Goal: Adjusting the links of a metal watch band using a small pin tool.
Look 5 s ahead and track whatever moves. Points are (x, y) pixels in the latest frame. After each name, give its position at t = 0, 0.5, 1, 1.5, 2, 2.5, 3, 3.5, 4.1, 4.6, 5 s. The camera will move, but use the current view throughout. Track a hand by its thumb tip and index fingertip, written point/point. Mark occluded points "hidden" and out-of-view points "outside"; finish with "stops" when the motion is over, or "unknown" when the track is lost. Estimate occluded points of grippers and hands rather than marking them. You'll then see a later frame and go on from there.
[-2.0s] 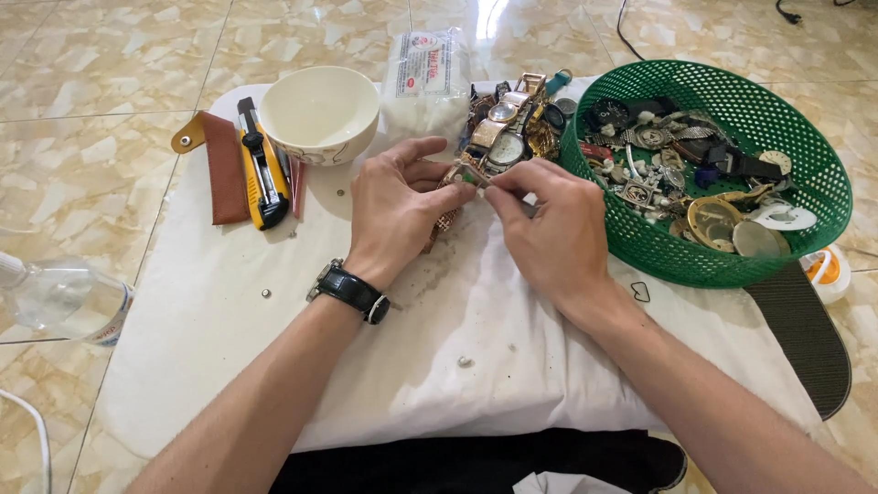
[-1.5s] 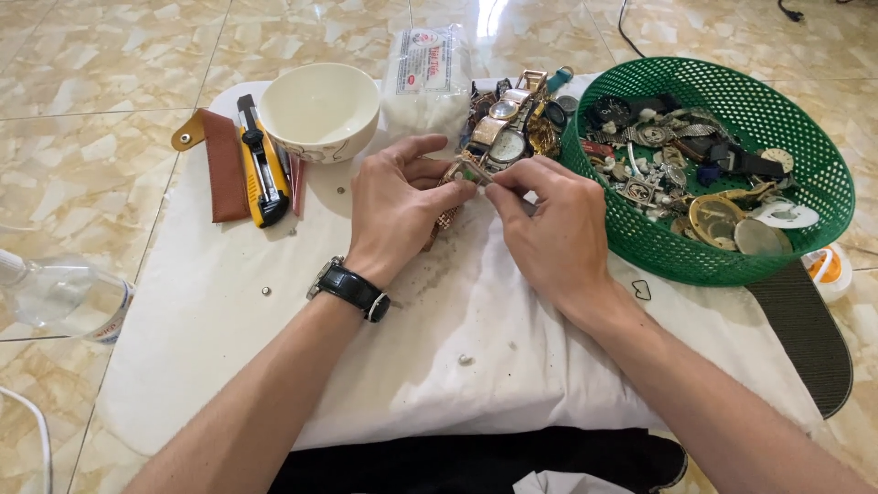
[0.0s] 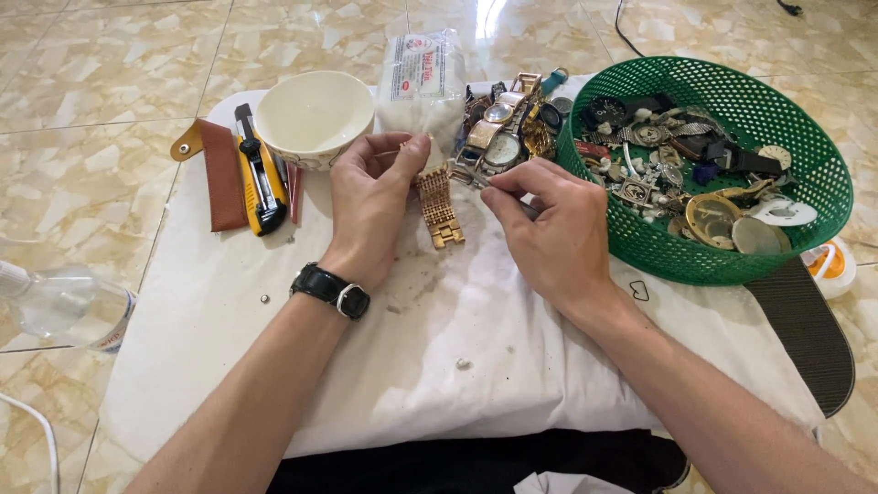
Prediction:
gold metal-band watch with green sticker: (431, 181) (443, 166) (448, 162) stops
left hand: (425, 138)/(415, 138) (436, 130)/(414, 138) (443, 152)/(429, 114) (447, 160)/(431, 116) (443, 156)/(428, 120) (445, 158)/(431, 123) (441, 148)/(430, 120) (428, 139)/(429, 128) (426, 137)/(430, 131) (428, 146)/(431, 130) (427, 146)/(430, 130)

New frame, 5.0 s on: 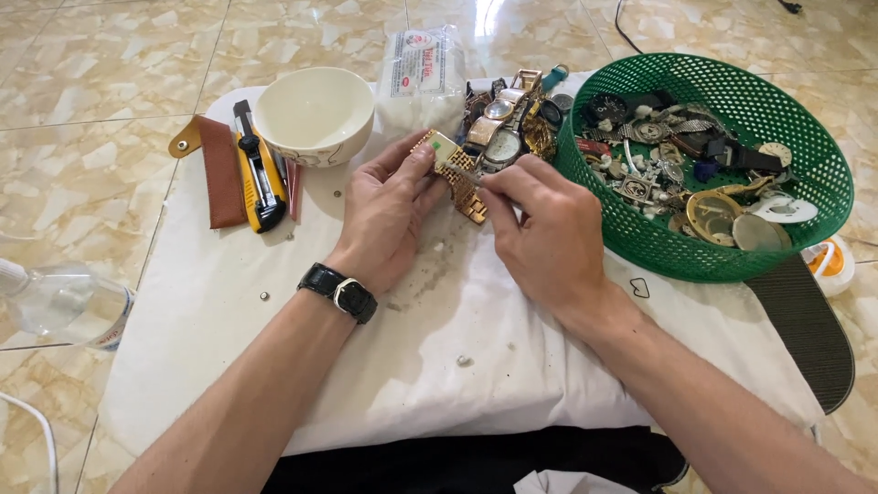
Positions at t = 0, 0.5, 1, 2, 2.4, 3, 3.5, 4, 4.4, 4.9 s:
metal tweezers: (494, 192) (492, 192) (489, 193) (501, 188) (503, 185) (505, 183) (503, 184) (506, 185) (508, 183) (514, 181)
left hand: (427, 145)/(430, 130) (424, 141)/(428, 127) (425, 140)/(431, 128) (431, 147)/(434, 136) (435, 140)/(438, 136) (444, 135)/(452, 131) (443, 138)/(446, 127) (443, 138)/(449, 127) (446, 136)/(453, 126) (449, 136)/(457, 124)
right hand: (484, 187)/(480, 189) (479, 189)/(477, 189) (480, 191)/(477, 191) (494, 187)/(492, 192) (497, 188)/(492, 197) (498, 184)/(492, 193) (495, 186)/(490, 195) (498, 185)/(493, 193) (500, 180)/(499, 191) (504, 180)/(502, 190)

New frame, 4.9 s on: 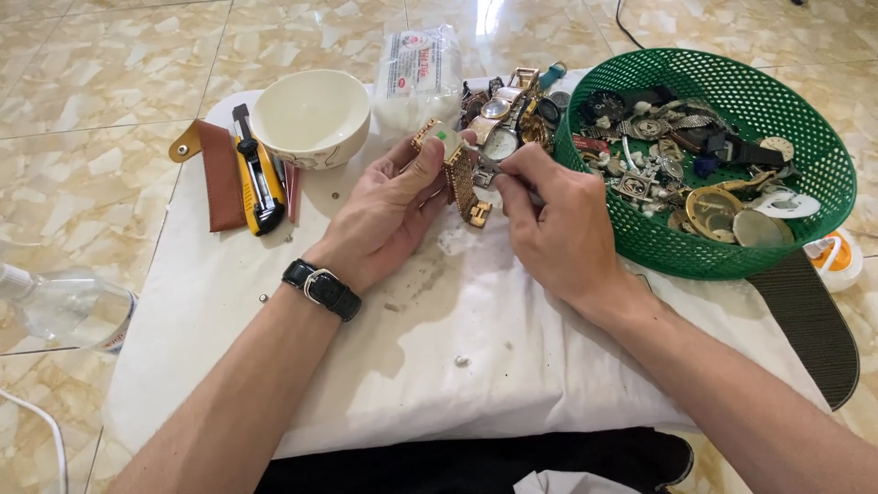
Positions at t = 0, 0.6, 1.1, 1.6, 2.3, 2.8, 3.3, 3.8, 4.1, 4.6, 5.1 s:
left hand: (443, 133)/(452, 121) (432, 135)/(434, 108) (461, 164)/(450, 124) (452, 161)/(443, 122) (466, 161)/(447, 135) (464, 169)/(431, 130) (457, 167)/(427, 138) (455, 172)/(429, 141) (458, 170)/(426, 140) stops
right hand: (500, 176)/(498, 186) (498, 174)/(495, 184) (502, 173)/(499, 180) (497, 173)/(494, 183) (498, 172)/(495, 182) (503, 169)/(499, 179) (491, 176)/(488, 185) (490, 184)/(486, 189) (491, 185)/(487, 190) (490, 182)/(485, 190) (486, 185)/(480, 191)

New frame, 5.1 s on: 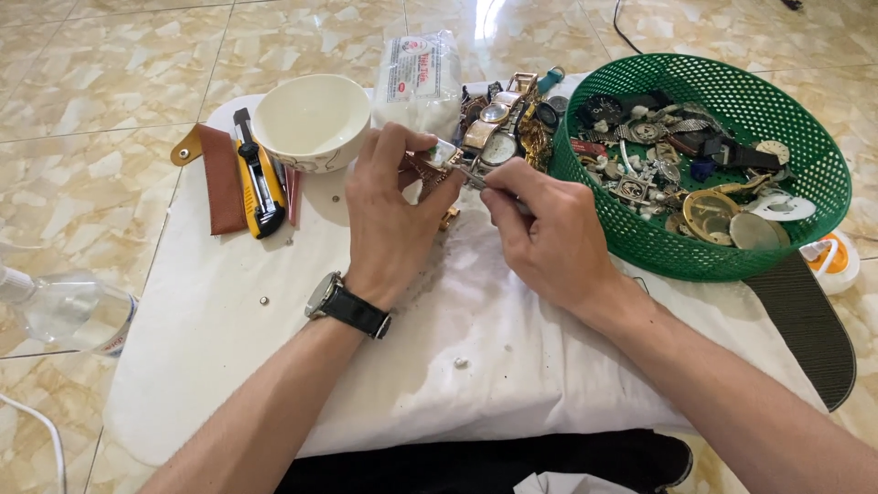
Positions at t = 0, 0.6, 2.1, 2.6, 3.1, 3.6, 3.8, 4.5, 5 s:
gold metal-band watch with green sticker: (438, 161) (430, 169) (405, 158) (399, 157) (398, 160) (404, 161) (401, 163) (405, 161) (406, 151)
metal tweezers: (498, 188) (501, 192) (493, 217) stops
left hand: (464, 173)/(432, 143) (466, 163)/(460, 132) (434, 154)/(435, 134) (428, 150)/(430, 131) (430, 151)/(432, 132) (440, 163)/(437, 140) (438, 163)/(435, 139) (441, 154)/(441, 130) (436, 155)/(433, 128)

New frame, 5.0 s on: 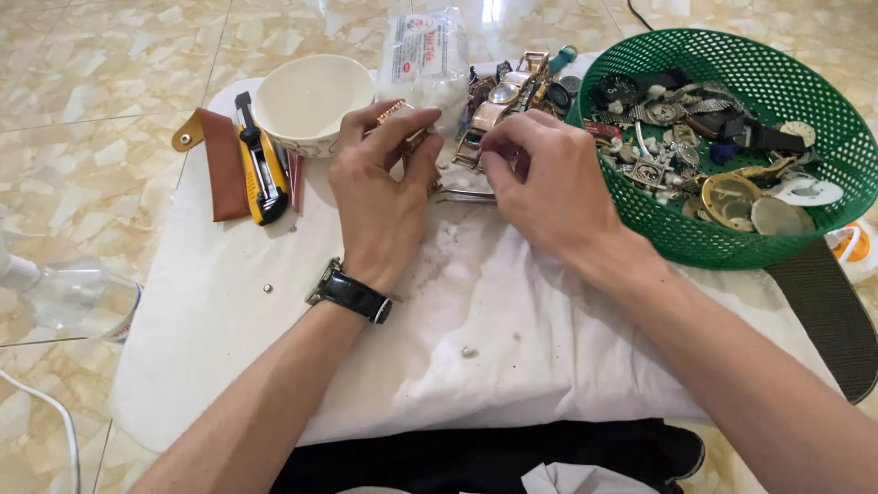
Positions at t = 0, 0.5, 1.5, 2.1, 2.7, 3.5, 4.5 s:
gold metal-band watch with green sticker: (407, 132) (408, 135) (422, 136) (423, 154) (422, 161) stops
metal tweezers: (483, 196) (519, 170) stops
left hand: (438, 135)/(435, 107) (437, 133)/(436, 107) (451, 134)/(455, 108) (448, 133)/(468, 122) (445, 132)/(454, 137) (458, 141)/(463, 134) (455, 145)/(455, 135)

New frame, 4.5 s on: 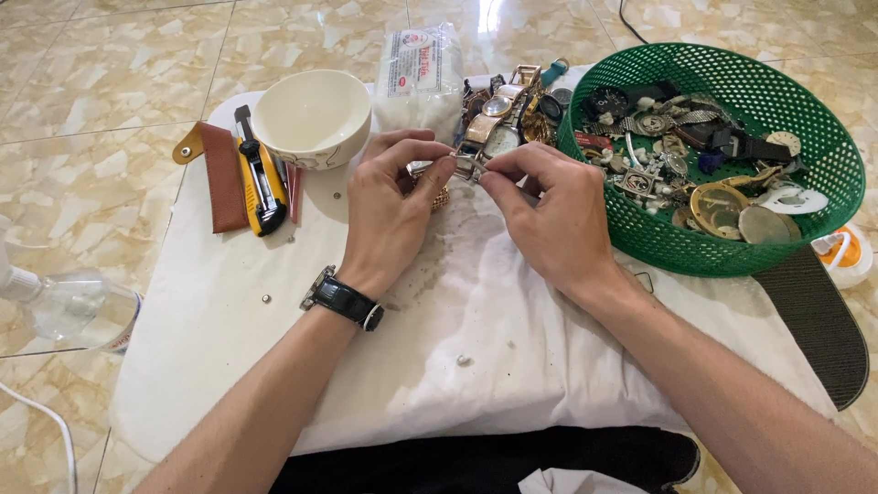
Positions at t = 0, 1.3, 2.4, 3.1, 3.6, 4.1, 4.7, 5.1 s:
gold metal-band watch with green sticker: (425, 173) (426, 173) (437, 160) (439, 160) (445, 166) stops
left hand: (452, 157)/(452, 147) (453, 157)/(455, 146) (468, 177)/(436, 130) (462, 183)/(432, 137) (465, 191)/(437, 144) stops
right hand: (488, 176)/(485, 170) (486, 179)/(479, 171) (484, 176)/(482, 173) (490, 174)/(487, 169) (492, 181)/(489, 176) (492, 183)/(487, 180) (481, 188)/(476, 188) (478, 188)/(472, 189)

